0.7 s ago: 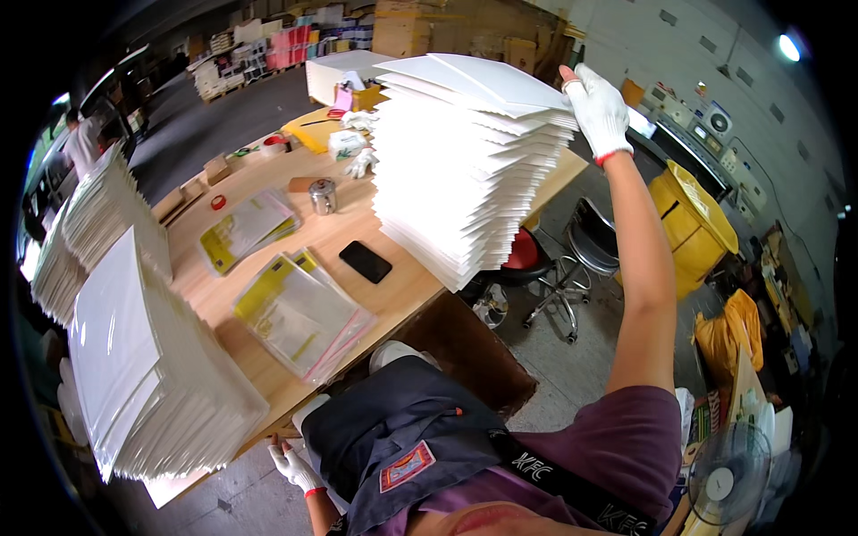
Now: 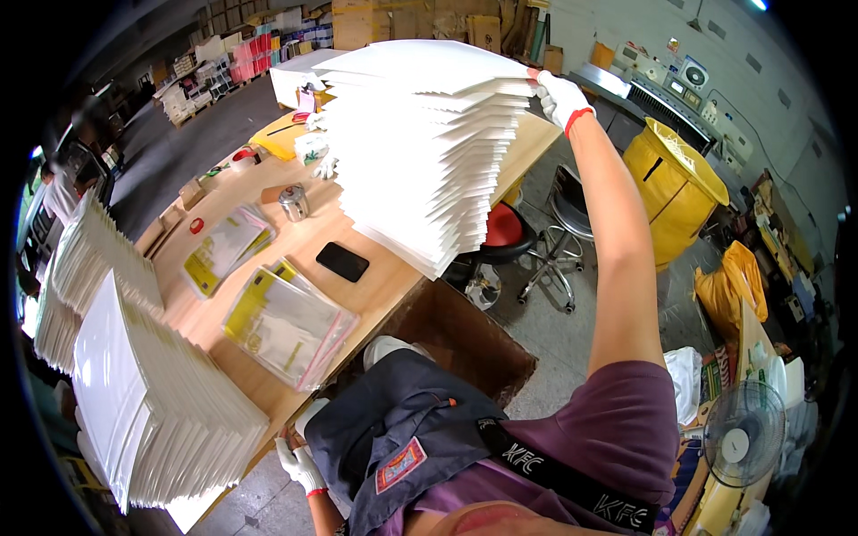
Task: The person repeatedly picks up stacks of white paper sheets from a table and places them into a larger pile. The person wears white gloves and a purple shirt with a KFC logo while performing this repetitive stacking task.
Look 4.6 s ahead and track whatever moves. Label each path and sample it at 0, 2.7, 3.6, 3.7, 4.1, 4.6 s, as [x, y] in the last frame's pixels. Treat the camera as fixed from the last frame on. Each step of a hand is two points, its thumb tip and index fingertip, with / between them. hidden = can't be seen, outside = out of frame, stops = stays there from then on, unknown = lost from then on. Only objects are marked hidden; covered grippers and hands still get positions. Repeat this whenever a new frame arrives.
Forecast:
white paper sheets: [429, 64] [302, 334] [308, 337] [304, 339] [309, 342] [305, 349]
left hand: [289, 440]/[284, 430] [352, 386]/[357, 380] [328, 417]/[322, 408] [334, 409]/[329, 404] [330, 404]/[325, 401] [312, 408]/[310, 408]
right hand: [537, 69]/[531, 76] [358, 372]/[348, 378] [483, 358]/[492, 353] [444, 343]/[454, 343] [433, 346]/[429, 336] [363, 358]/[369, 357]

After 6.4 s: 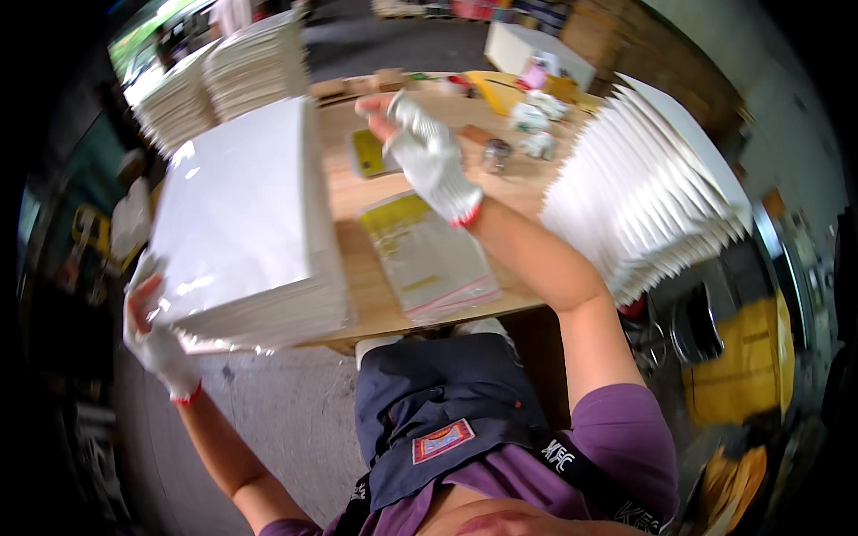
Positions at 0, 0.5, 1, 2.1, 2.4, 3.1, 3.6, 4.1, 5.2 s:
white paper sheets: [690, 141] [691, 143] [686, 136] [490, 320] [486, 317] [483, 327] [433, 275] [434, 277] [422, 292]
left hand: [132, 300]/[151, 276] [159, 350]/[156, 319] [261, 364]/[244, 354] [399, 296]/[404, 288] [403, 285]/[418, 276] [467, 308]/[456, 294] [447, 343]/[454, 339] [413, 349]/[420, 348] [394, 353]/[391, 348]
right hand: [380, 132]/[369, 116] [755, 206]/[744, 206] [744, 194]/[739, 200] [545, 341]/[539, 330] [535, 346]/[531, 339] [533, 364]/[526, 361] [477, 336]/[461, 330] [432, 354]/[431, 348] [485, 322]/[488, 327]

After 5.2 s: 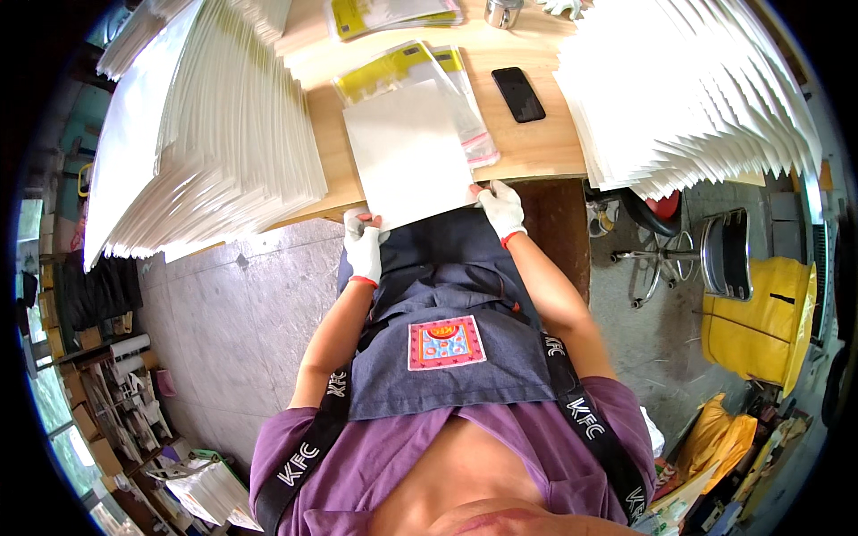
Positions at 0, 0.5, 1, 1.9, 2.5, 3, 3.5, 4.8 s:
white paper sheets: [408, 154] [361, 114] [131, 127] [138, 105] stops
white paper sheets: hidden hidden hidden hidden [780, 78] [752, 92] [486, 193] [446, 159]
clear plastic sleeve with yellow header: [402, 130] [357, 100] [131, 127] [138, 105] stops
left hand: [376, 224]/[372, 217] [307, 227]/[294, 202] [89, 236]/[91, 206] [309, 232]/[308, 219] [334, 226]/[338, 218] [398, 170]/[397, 154] [382, 160]/[385, 153] [446, 215]/[448, 205]
right hand: [482, 190]/[486, 196] [463, 169]/[460, 186] [176, 102]/[198, 118] unknown

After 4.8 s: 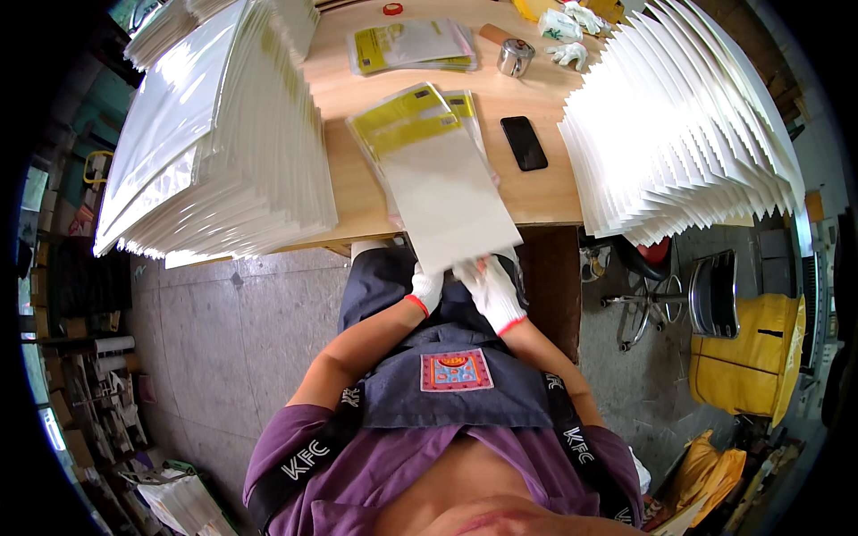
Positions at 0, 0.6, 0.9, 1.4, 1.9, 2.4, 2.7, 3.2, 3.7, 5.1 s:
white paper sheets: [449, 201] [427, 174] [422, 181] [422, 179] [415, 187] [373, 134] [114, 97] [156, 121] stops
white paper sheets: hidden hidden hidden hidden hidden hidden hidden hidden [761, 68] [507, 248]
clear plastic sleeve with yellow header: [429, 161] [417, 160] [412, 166] [415, 163] [410, 167] [371, 118] [116, 95] [156, 121] stops
clear plastic sleeve with yellow header: hidden hidden hidden hidden hidden hidden [409, 165] [409, 165] [409, 165] [401, 141]
left hand: [446, 256]/[449, 247] [400, 256]/[409, 254] [390, 257]/[399, 258] [389, 263]/[398, 251] [377, 249]/[373, 243] [313, 250]/[302, 216] [64, 238]/[54, 212] [114, 252]/[106, 233] [305, 281]/[300, 264] [395, 201]/[395, 192]
right hand: [488, 256]/[477, 249] [419, 258]/[422, 251] [490, 234]/[482, 237] [514, 271]/[517, 258] [481, 224]/[490, 228] [455, 205]/[452, 219] [242, 88]/[256, 111] [393, 103]/[398, 115] [772, 135]/[771, 118] [609, 252]/[601, 221]

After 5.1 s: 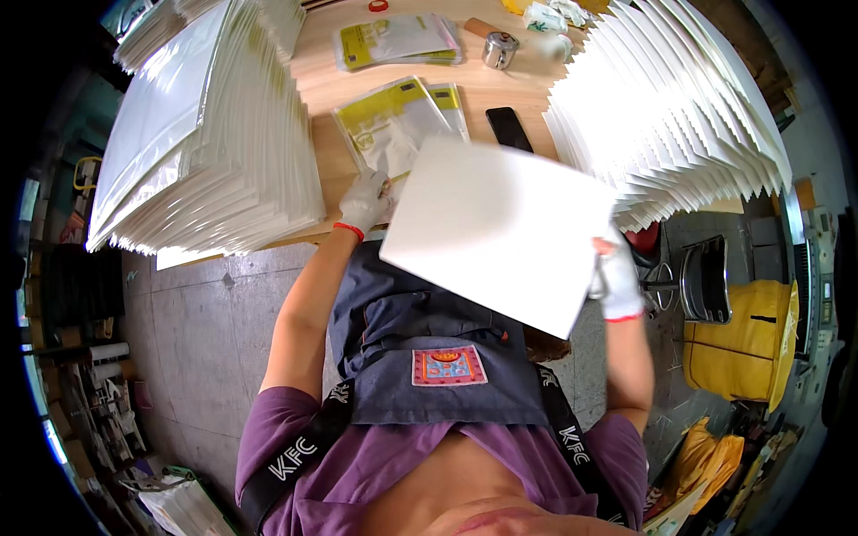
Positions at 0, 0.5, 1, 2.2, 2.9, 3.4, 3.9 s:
white paper sheets: [496, 230] [473, 222] [463, 211] [421, 166] [414, 173] [405, 180] [338, 106]
clear plastic sleeve with yellow header: [391, 131] [396, 134] [396, 129] [405, 150] [402, 156] [399, 162] [332, 92]
left hand: [386, 192]/[386, 183] [378, 190]/[392, 178] [401, 187]/[384, 172] [385, 246]/[394, 245] [381, 248]/[383, 243] [365, 239]/[362, 235] [276, 231]/[262, 199]
right hand: [597, 235]/[588, 206] [539, 251]/[536, 236] [520, 251]/[519, 235] [404, 249]/[403, 241] [511, 264]/[521, 260] [474, 218]/[473, 229] [435, 171]/[429, 180]

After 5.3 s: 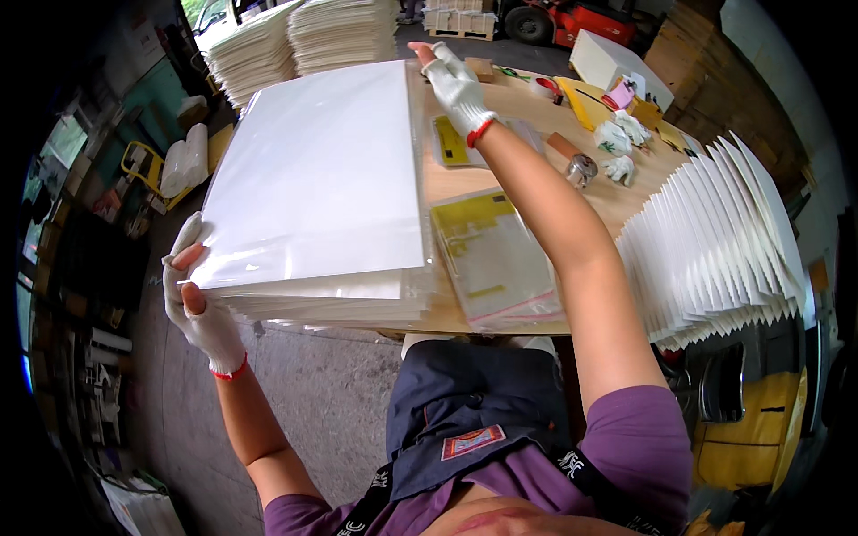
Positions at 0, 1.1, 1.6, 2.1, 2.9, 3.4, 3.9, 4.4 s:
white paper sheets: [775, 214] [779, 201] [781, 246] [678, 275] [539, 336] [541, 343] [518, 344] [512, 339]
clear plastic sleeve with yellow header: [493, 257] [493, 257] [491, 253] [482, 250] [488, 239] [488, 246] [474, 249] [481, 247]
left hand: [187, 290]/[201, 244] [369, 346]/[370, 334] [491, 319]/[491, 302] [468, 298]/[471, 287] [465, 293]/[481, 280] [503, 308]/[486, 287] [509, 337]/[502, 322] [497, 356]/[497, 345]
right hand: [429, 60]/[418, 56] [800, 262]/[809, 242] [806, 312]/[794, 306] [744, 341]/[733, 326] [581, 373]/[579, 368] [577, 391]/[570, 388] [554, 393]/[548, 387] [543, 379]/[534, 372]

